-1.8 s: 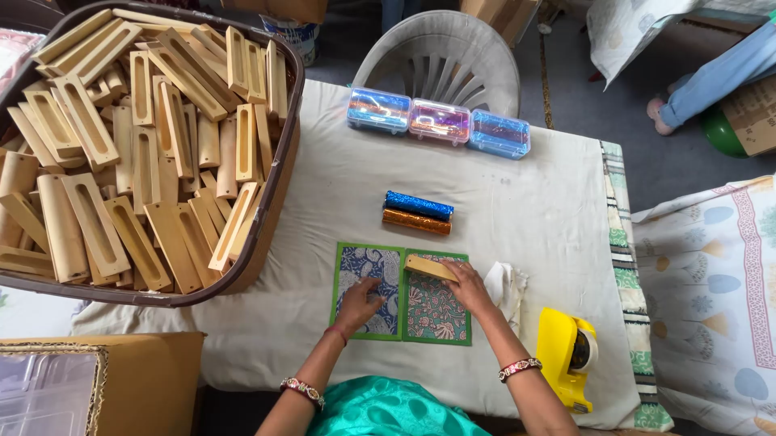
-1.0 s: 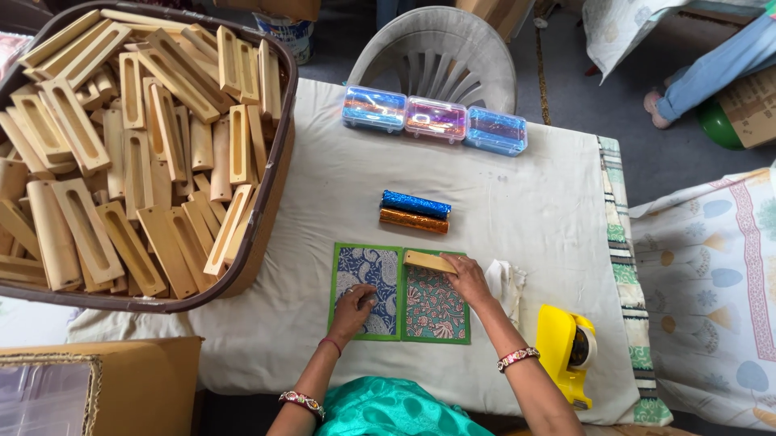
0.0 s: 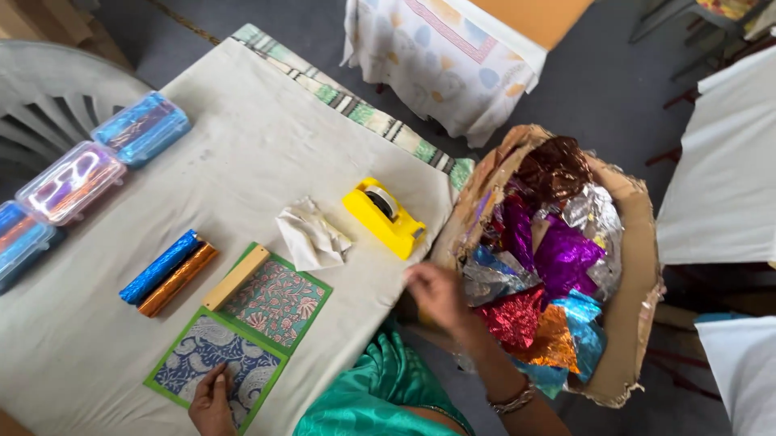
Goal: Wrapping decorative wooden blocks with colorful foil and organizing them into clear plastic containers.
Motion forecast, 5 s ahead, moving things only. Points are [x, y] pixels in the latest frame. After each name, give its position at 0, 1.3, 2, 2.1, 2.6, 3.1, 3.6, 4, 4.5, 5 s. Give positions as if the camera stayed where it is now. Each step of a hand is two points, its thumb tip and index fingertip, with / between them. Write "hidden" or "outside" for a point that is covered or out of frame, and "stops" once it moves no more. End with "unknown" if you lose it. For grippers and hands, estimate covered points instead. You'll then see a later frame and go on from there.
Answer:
purple and silver foil sheet: [565, 257] [589, 197] [222, 367] [232, 362] [245, 365] [249, 378] [261, 369] [251, 371] [256, 349] [253, 360]
left hand: [222, 375]/[220, 366] [218, 376]/[217, 367] [233, 353]/[230, 330] [225, 359]/[226, 341] [195, 361]/[206, 357] [211, 344]/[218, 337] [214, 349]/[219, 344] [206, 352]/[214, 350] [267, 358]/[266, 361] [232, 375]/[234, 376]
right hand: [410, 276]/[410, 271] [593, 193]/[596, 194] [271, 362]/[251, 343] [259, 344]/[247, 315] [266, 315]/[274, 322] [244, 333]/[244, 308] [250, 301]/[252, 301] [239, 296]/[237, 296] [229, 284]/[231, 280] [269, 332]/[258, 300]

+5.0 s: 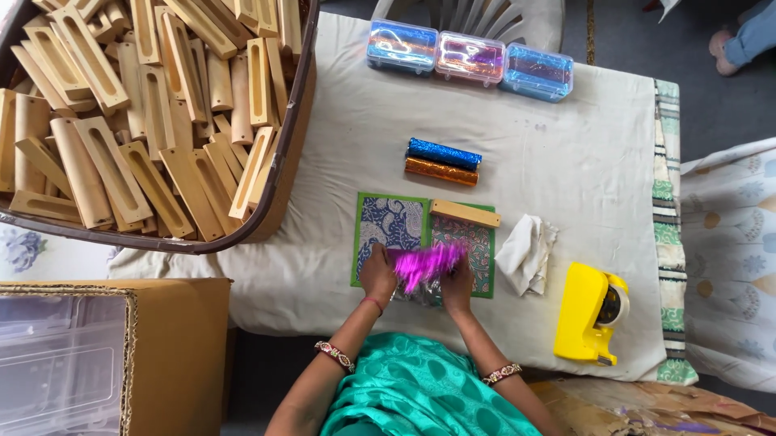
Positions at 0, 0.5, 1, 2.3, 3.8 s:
wooden block: [466, 214] [466, 214] [466, 214] [466, 214] [402, 224]
purple and silver foil sheet: [426, 266] [409, 274] [406, 269] [411, 264] [392, 264]
left hand: [388, 253]/[385, 254] [382, 261]/[376, 247] [373, 261]/[364, 253] [420, 286]/[412, 225] [389, 283]/[373, 221]
right hand: [438, 263]/[459, 241] [432, 271]/[448, 252] [427, 230]/[430, 233] [448, 251]/[454, 234] [413, 239]/[411, 218]

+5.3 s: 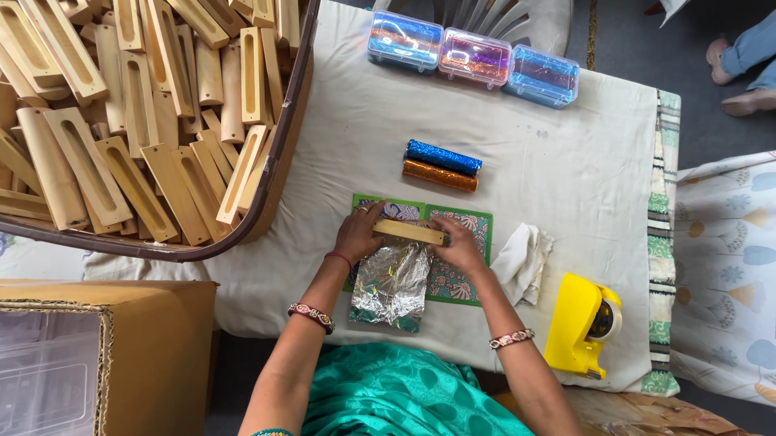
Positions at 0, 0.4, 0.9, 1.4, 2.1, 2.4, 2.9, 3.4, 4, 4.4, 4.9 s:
wooden block: [407, 231] [407, 230] [407, 233] [409, 245] [400, 240] [406, 240] [408, 241] [406, 245] [405, 245] [404, 246] [398, 247]
left hand: [381, 237]/[384, 198] [388, 231]/[383, 201] [388, 232]/[386, 219] [387, 243]/[384, 227] [367, 239]/[362, 234] [389, 244]/[395, 223] [389, 246]/[395, 226] [390, 257]/[392, 230] [378, 247]/[382, 234] [377, 248]/[380, 234] [347, 231]/[353, 221]
right hand: [428, 247]/[430, 216] [434, 233]/[438, 214] [426, 241]/[432, 216] [424, 253]/[429, 234] [425, 252]/[432, 243] [425, 252]/[433, 245] [428, 247]/[430, 232] [423, 256]/[426, 243] [423, 259]/[428, 238] [416, 261]/[424, 234] [418, 259]/[421, 241]

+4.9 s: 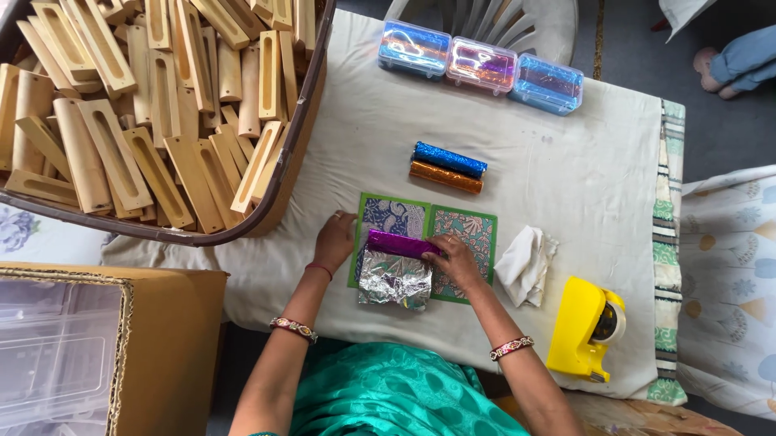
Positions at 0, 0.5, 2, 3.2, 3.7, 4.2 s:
left hand: [353, 229]/[359, 220] [389, 251]/[389, 235] [382, 270]/[380, 251] stops
right hand: [422, 257]/[425, 240] [420, 264]/[425, 245] [420, 272]/[421, 259] [453, 282]/[451, 279] [386, 283]/[382, 275] [432, 244]/[433, 239]

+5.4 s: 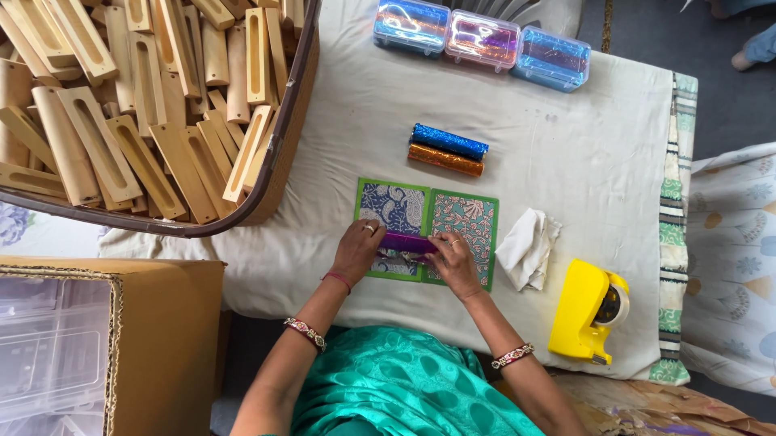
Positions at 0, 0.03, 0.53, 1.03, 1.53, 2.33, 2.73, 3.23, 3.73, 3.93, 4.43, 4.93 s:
wooden block: [406, 243] [406, 244] [406, 249] [406, 250] [409, 244] [447, 177] [440, 175] stops
purple and silver foil sheet: [406, 247] [406, 248] [406, 249] [406, 250] [409, 244] [447, 177] [440, 175] stops
white cloth rag: [529, 248] [529, 248] [529, 248] [529, 248] [529, 248] [529, 248] [529, 248] [527, 242] [535, 244] [530, 235] [551, 262] [551, 235]
left hand: [374, 246]/[383, 233] [374, 243]/[383, 230] [381, 256]/[385, 233] [380, 254]/[384, 237] [381, 254]/[384, 224] [389, 220]/[384, 204] [425, 200]/[419, 181] [395, 217]/[391, 206] [354, 258]/[352, 249] [346, 246]/[345, 239] [364, 260]/[364, 254] [258, 319]/[257, 295]
right hand: [426, 259]/[429, 238] [426, 257]/[429, 238] [424, 266]/[428, 245] [429, 263]/[430, 244] [438, 259]/[441, 233] [467, 196]/[480, 175] [468, 194]/[488, 178] [509, 220]/[535, 210] [537, 262]/[545, 243] [515, 265]/[528, 249] [539, 301]/[551, 293] [526, 243]/[555, 227]

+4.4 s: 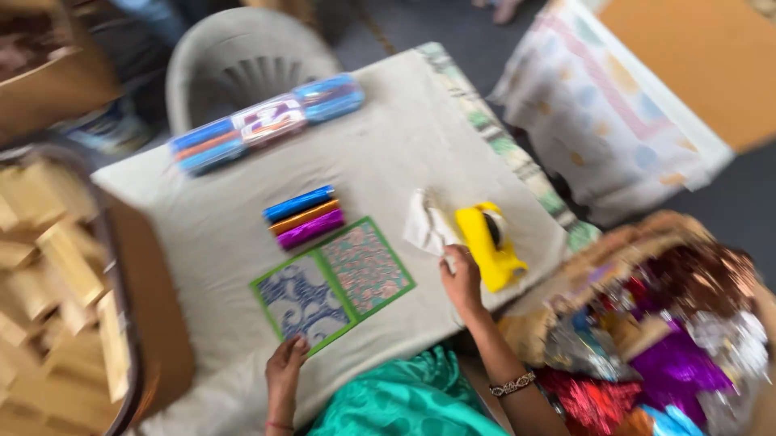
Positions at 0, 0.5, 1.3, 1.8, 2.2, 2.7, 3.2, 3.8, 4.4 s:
white cloth rag: [429, 224] [424, 203] hidden hidden [414, 221] [409, 222] [411, 215] [308, 303] [313, 312]
empty clear plastic container: hidden hidden outside outside outside [317, 321] [320, 293] [328, 280] [332, 282]
left hand: [297, 343]/[298, 338] outside outside outside unknown
right hand: [439, 261]/[440, 248] [411, 223]/[420, 195] unknown

